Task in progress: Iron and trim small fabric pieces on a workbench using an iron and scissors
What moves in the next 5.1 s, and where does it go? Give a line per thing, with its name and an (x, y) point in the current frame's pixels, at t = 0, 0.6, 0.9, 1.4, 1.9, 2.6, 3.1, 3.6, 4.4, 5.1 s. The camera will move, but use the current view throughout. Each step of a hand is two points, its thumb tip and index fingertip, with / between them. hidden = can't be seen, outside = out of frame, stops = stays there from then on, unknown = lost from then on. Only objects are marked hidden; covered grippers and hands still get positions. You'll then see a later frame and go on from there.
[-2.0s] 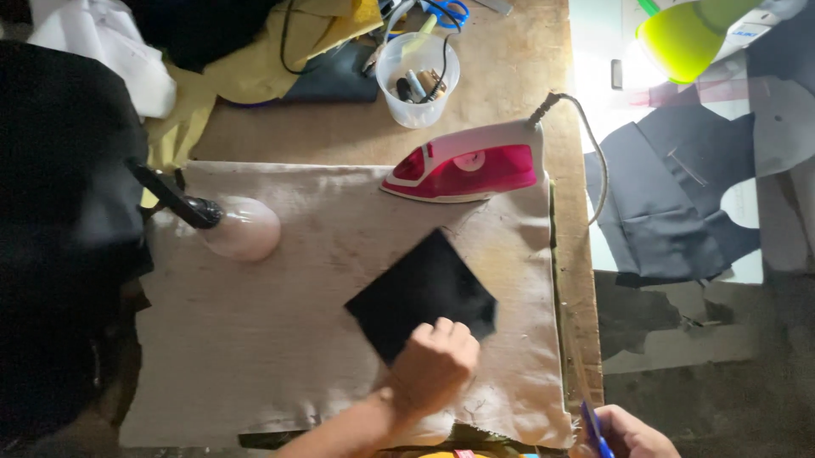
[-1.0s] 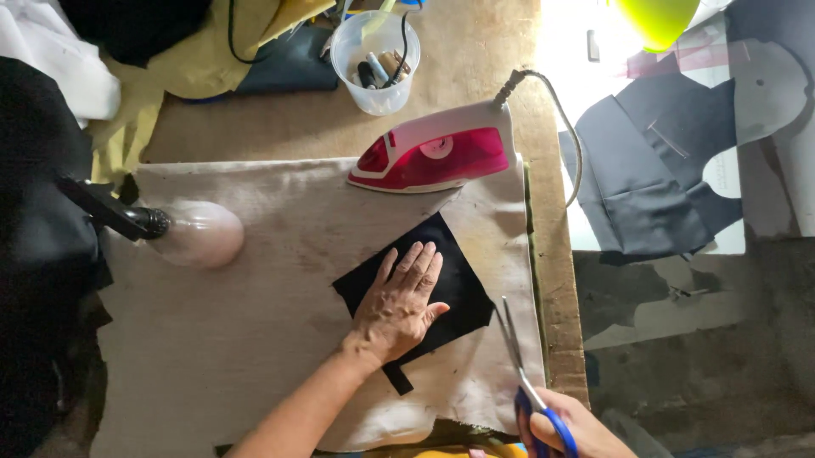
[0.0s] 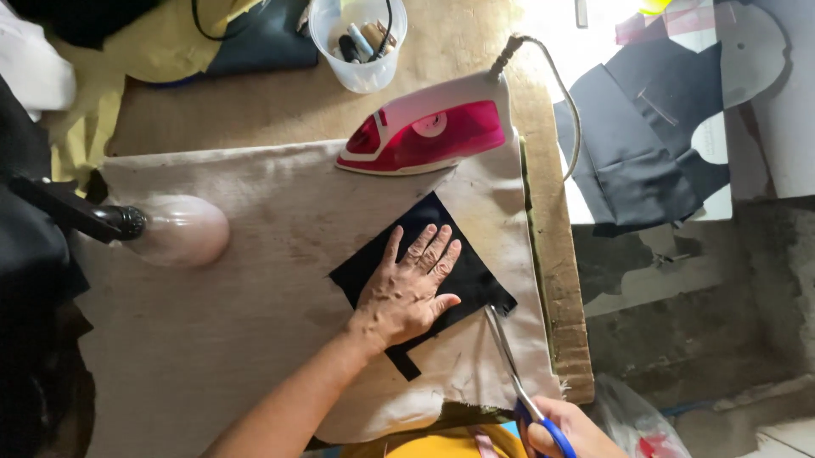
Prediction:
black fabric piece: (420, 271) (420, 271) (420, 270) (420, 271) (421, 271) (421, 272) (421, 274) (420, 276) (413, 287) (410, 286)
blue-handled scissors: (520, 387) (512, 372) (512, 373) (514, 375) (513, 370) (513, 365) (511, 366) (509, 364) (453, 430) (439, 433)
left hand: (459, 300)/(459, 245) (457, 299)/(459, 246) (457, 299)/(459, 246) (458, 299)/(460, 245) (457, 299)/(459, 245) (458, 299)/(460, 245) (457, 300)/(458, 246) (458, 303)/(457, 247) (389, 383)/(382, 372) (389, 375)/(388, 371)
right hand: (522, 421)/(529, 438) (504, 405)/(524, 410) (502, 408)/(527, 412) (504, 411)/(527, 414) (502, 403)/(528, 409) (500, 399)/(525, 406) (500, 394)/(519, 404) (495, 384)/(518, 403) outside outside

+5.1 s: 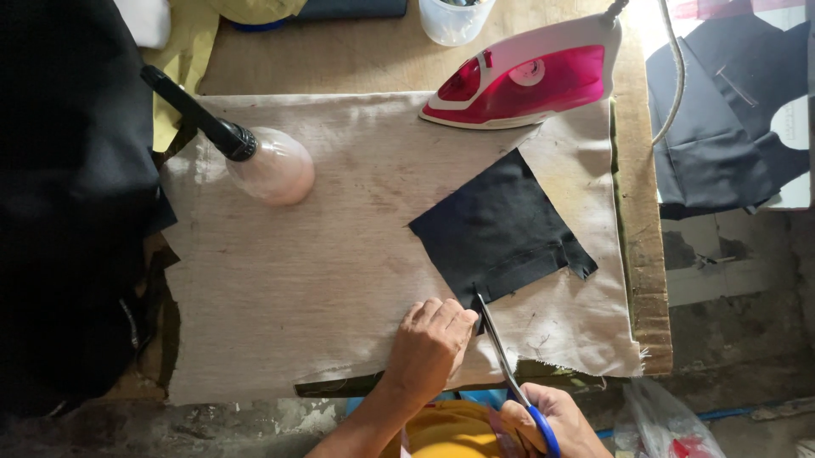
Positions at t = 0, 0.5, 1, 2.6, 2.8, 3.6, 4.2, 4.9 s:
black fabric piece: (498, 234) (500, 235) (500, 235) (452, 258) (483, 247) (463, 237) (465, 235) (469, 228)
blue-handled scissors: (516, 385) (515, 381) (510, 374) (531, 437) (501, 437) (493, 391) (500, 387) (500, 372)
left hand: (472, 322)/(471, 318) (472, 323)/(474, 318) (471, 324)/(474, 318) (511, 239)/(517, 229) (547, 202)/(542, 207) (493, 254)/(503, 248) (493, 244)/(500, 250) (515, 242)/(501, 237)
right hand: (495, 416)/(507, 426) (491, 401)/(512, 419) (492, 407)/(522, 411) outside/(506, 453) outside (464, 404)/(478, 415) (472, 396)/(464, 390) (471, 385)/(481, 397)

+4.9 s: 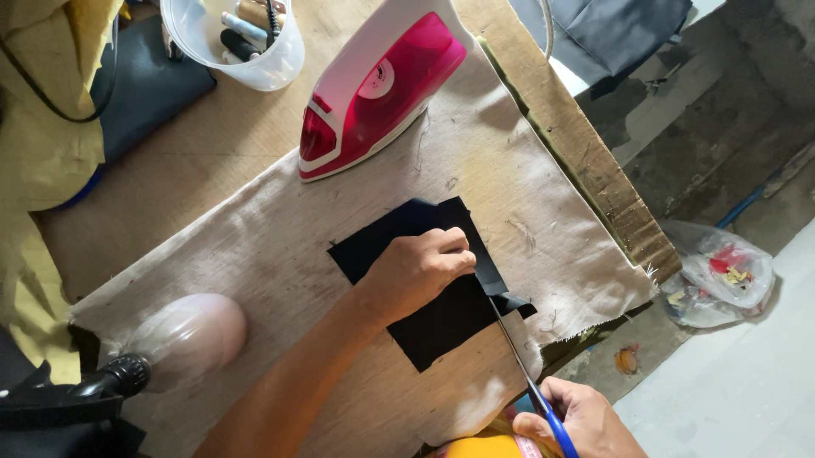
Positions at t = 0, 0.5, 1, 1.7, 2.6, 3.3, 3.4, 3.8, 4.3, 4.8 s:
black fabric piece: (422, 280) (422, 280) (421, 280) (417, 265) (410, 267) (448, 258) (434, 266) (428, 279) (429, 266) (424, 260)
blue-handled scissors: (534, 385) (531, 378) (529, 374) (591, 406) hidden (668, 303) (656, 315) (607, 352) (585, 362) (589, 366)
left hand: (474, 266)/(457, 270) (477, 266)/(452, 271) (478, 265)/(462, 269) (485, 297)/(495, 289) (488, 276)/(476, 263) (412, 325)/(414, 335) (389, 337)/(390, 341) (455, 349)/(450, 350) (486, 342)/(468, 339) (474, 335)/(463, 309)
right hand: (515, 417)/(530, 423) (524, 425)/(522, 419) (519, 408)/(538, 412) (575, 435)/(609, 441) unknown

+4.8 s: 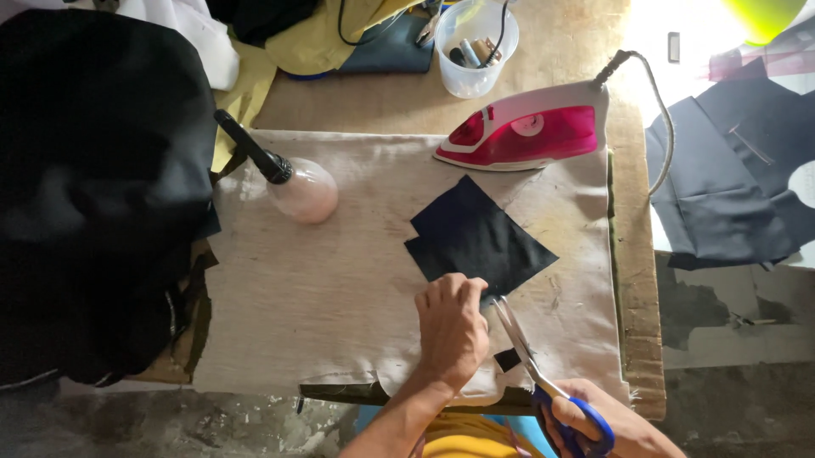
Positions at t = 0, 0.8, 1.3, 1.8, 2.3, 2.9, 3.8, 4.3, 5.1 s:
blue-handled scissors: (544, 384) (532, 406) (520, 392) (517, 388) (508, 375) (506, 375) (502, 373) (501, 371) (521, 396)
left hand: (473, 318)/(481, 290) (438, 281)/(444, 293) (442, 284)/(439, 299) (447, 290)/(446, 297) (445, 284)/(444, 295) (439, 282)/(443, 297) (439, 285)/(444, 296) (434, 287)/(443, 296) (445, 338)/(457, 295)
right hand: (551, 399)/(556, 437) (517, 430)/(528, 438) (508, 421)/(519, 427) (509, 421)/(521, 431) (503, 417)/(516, 428) (497, 413)/(523, 416) (488, 407)/(513, 411) (495, 405)/(514, 408) (508, 434)/(552, 437)

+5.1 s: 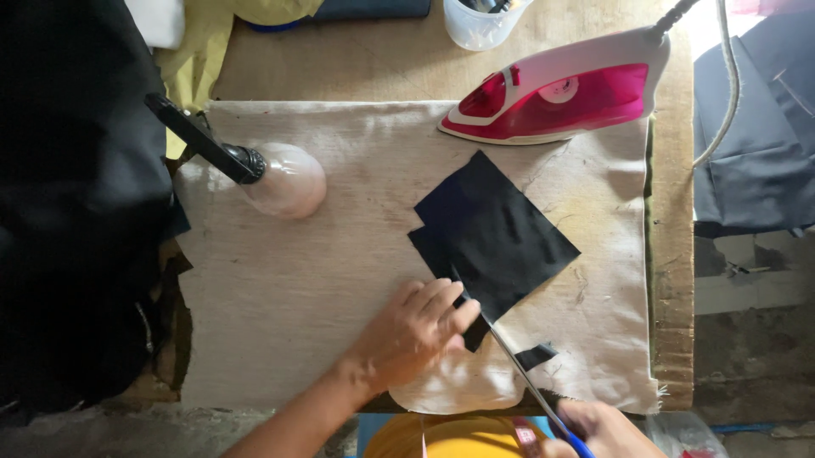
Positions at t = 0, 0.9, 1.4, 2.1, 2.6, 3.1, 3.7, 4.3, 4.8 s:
black fabric piece: (492, 239) (498, 246) (436, 241) (403, 286) (436, 306) (424, 283) stops
blue-handled scissors: (541, 399) (638, 296) stops
left hand: (459, 347)/(474, 306) (472, 227)/(470, 181) (391, 252)/(381, 260) (370, 322)/(357, 345) (402, 269)/(371, 244) (442, 352)/(445, 345) (448, 352)/(443, 359) (449, 395)/(464, 375) (472, 412)/(471, 356)
right hand: (528, 439)/(575, 441) (646, 358)/(677, 340) (582, 415)/(596, 396) (432, 338)/(427, 331) (503, 339)/(520, 325) (485, 349)/(489, 333) (469, 371)/(477, 355) (475, 351)/(479, 348) (476, 358)/(480, 345)

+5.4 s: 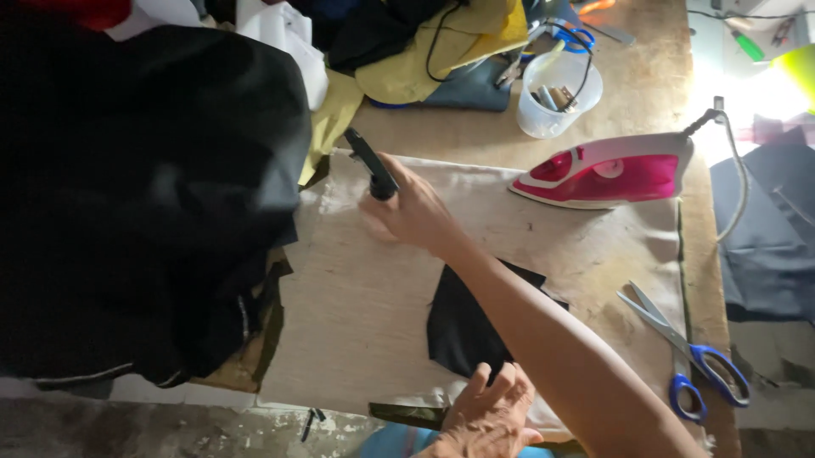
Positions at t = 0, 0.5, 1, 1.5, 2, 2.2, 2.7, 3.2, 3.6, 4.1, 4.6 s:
black fabric piece: (474, 321) (486, 313) (489, 313) (480, 310) (489, 313) (493, 314) (486, 313) (490, 307) (496, 292) (506, 286) (498, 285)
blue-handled scissors: (681, 346) (681, 346) (681, 346) (681, 346) (681, 346) (696, 352) (533, 242) (463, 202) stops
pink spray bottle with black nozzle: (386, 206) (622, 440) (600, 454) (545, 351) (361, 229) stops
pink and white iron: (607, 173) (607, 173) (607, 173) (607, 173) (607, 173) (607, 173) (607, 173) (605, 172) (658, 240) (687, 388) (684, 389)
right hand: (362, 207)/(374, 156) (580, 414)/(566, 370) (573, 434)/(577, 435) (491, 329)/(498, 315) (382, 243)/(392, 182) (599, 304)/(616, 281) (532, 244)/(538, 242) (547, 165)/(558, 124) (656, 219)/(624, 202) (675, 355)/(663, 331) (678, 387)/(664, 336)

